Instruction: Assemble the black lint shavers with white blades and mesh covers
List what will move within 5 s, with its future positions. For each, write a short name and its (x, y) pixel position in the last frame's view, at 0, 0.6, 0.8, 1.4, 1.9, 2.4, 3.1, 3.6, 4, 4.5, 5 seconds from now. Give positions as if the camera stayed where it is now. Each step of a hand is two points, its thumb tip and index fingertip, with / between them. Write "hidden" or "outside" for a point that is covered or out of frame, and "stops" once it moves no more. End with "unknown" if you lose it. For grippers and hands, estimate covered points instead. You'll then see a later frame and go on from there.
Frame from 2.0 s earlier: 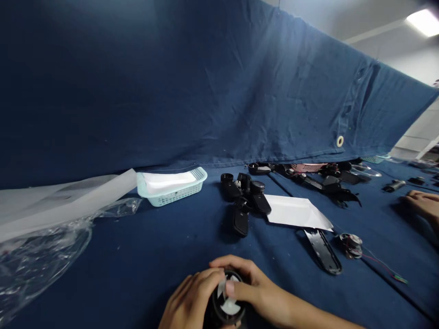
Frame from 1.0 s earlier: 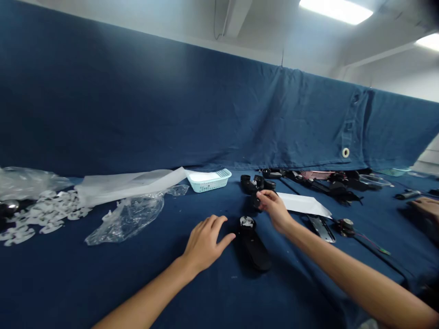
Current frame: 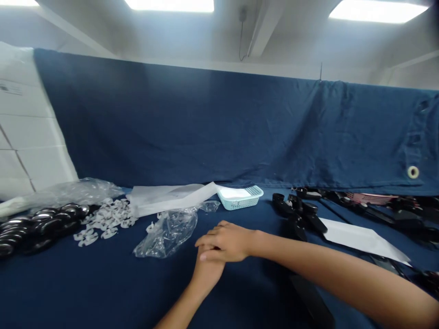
black lint shaver body: (312, 302) (312, 302) (312, 302) (304, 281) stops
left hand: (230, 239)/(228, 237) (235, 247)/(232, 259) (236, 248)/(232, 258) (237, 250)/(233, 259) (238, 251)/(233, 261) (237, 251)/(231, 260) (237, 252)/(229, 261) (237, 252)/(229, 261) (238, 251)/(230, 261) (237, 250)/(230, 260) (234, 249)/(228, 258)
right hand: (201, 263)/(196, 251) (290, 235)/(285, 231) (294, 236)/(286, 233) (287, 245)/(281, 232) (288, 244)/(280, 233) (287, 240)/(279, 234) (287, 248)/(279, 234) (286, 243)/(279, 235) (286, 240)/(279, 235) (285, 237)/(278, 237) (286, 236)/(278, 239)

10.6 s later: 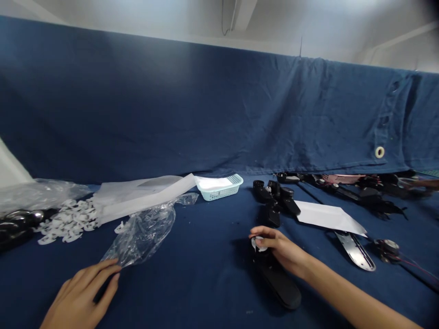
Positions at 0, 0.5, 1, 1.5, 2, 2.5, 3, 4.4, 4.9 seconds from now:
black lint shaver body: (276, 274) (272, 273) (271, 272) (255, 260) (256, 259) (255, 256) (255, 257) (257, 255) (257, 253)
white blade rotor: (259, 243) (260, 242) (259, 243) (249, 236) (250, 235) (249, 234) (247, 237) (250, 235) (251, 236)
left hand: (112, 279)/(121, 271) (116, 277)/(121, 269) (237, 269)/(231, 242) (256, 247)/(249, 223) (259, 255)/(247, 222) (247, 234)/(248, 224) (245, 231)/(247, 230) (250, 236)/(249, 229) (250, 236)/(249, 228)
right hand: (256, 243)/(252, 233) (254, 229)/(251, 229) (258, 231)/(251, 230) (257, 227)/(251, 219) (253, 231)/(246, 226) (253, 230)/(246, 226) (251, 233)/(242, 227) (253, 230)/(245, 227) (255, 229)/(245, 229)

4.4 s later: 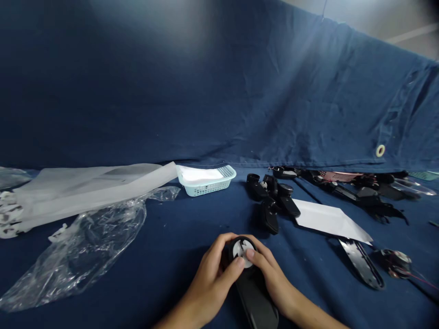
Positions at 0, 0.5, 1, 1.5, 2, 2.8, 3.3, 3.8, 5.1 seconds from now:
black lint shaver body: (252, 286) (253, 283) (253, 286) (255, 288) (254, 294) (251, 281) (248, 292) (253, 297) (251, 281)
round metal mesh cover with black rim: hidden hidden hidden hidden hidden hidden hidden (128, 302) (241, 250)
left hand: (244, 257)/(242, 243) (243, 256)/(242, 241) (245, 260)/(242, 241) (238, 252)/(241, 241) (122, 281)/(132, 277) outside unknown
right hand: (248, 248)/(237, 240) (252, 249)/(237, 243) (252, 247)/(237, 244) (251, 247)/(238, 242) (250, 244)/(236, 242) (249, 245)/(234, 243) (245, 263)/(231, 242) (240, 291)/(232, 242) (250, 270)/(249, 225)

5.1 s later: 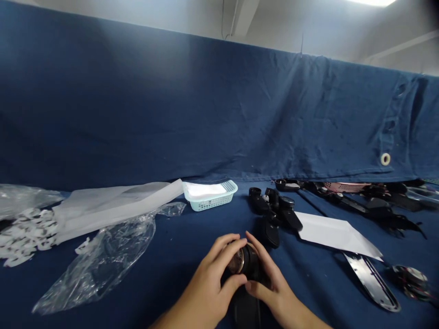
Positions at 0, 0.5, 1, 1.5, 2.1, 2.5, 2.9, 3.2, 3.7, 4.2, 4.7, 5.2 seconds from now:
black lint shaver body: (248, 291) (246, 285) (256, 278) (257, 286) (250, 287) (260, 292) (256, 291) (254, 292) (255, 294) (263, 292) (257, 302) (271, 326)
round metal mesh cover with black rim: (239, 260) (232, 252) (239, 256) (240, 263) (239, 258) (238, 254) (235, 265) (234, 262) (234, 258) (235, 263) (235, 268) (246, 310)
left hand: (238, 274)/(247, 240) (235, 265)/(241, 234) (243, 273)/(243, 231) (241, 276)/(242, 239) (225, 261)/(241, 252) (241, 286)/(264, 248) (250, 289)/(244, 239) (244, 286)/(243, 236) (239, 266)/(240, 243) (249, 284)/(239, 236) (243, 275)/(241, 248) outside/(259, 287)
right hand: (248, 279)/(248, 236) (256, 254)/(237, 247) (264, 267)/(252, 238) (262, 274)/(252, 242) (254, 325)/(255, 269) (263, 257)/(246, 248) (260, 265)/(246, 247) (257, 264)/(244, 247) (255, 256)/(245, 245) (256, 251)/(242, 245) (252, 254)/(233, 279) (251, 278)/(246, 281)

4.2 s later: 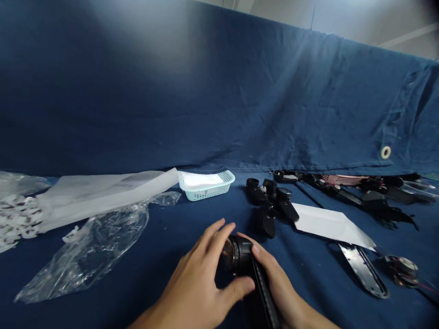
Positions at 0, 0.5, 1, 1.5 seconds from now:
black lint shaver body: (257, 283) (250, 293) (264, 319) outside
round metal mesh cover with black rim: (229, 254) (229, 259) (239, 302) (233, 285)
left hand: (243, 276)/(234, 227) (237, 266)/(236, 239) outside/(253, 280) outside/(216, 252)
right hand: (251, 242)/(237, 236) (246, 245)/(227, 269) (245, 269)/(240, 272) (245, 261)/(220, 272)

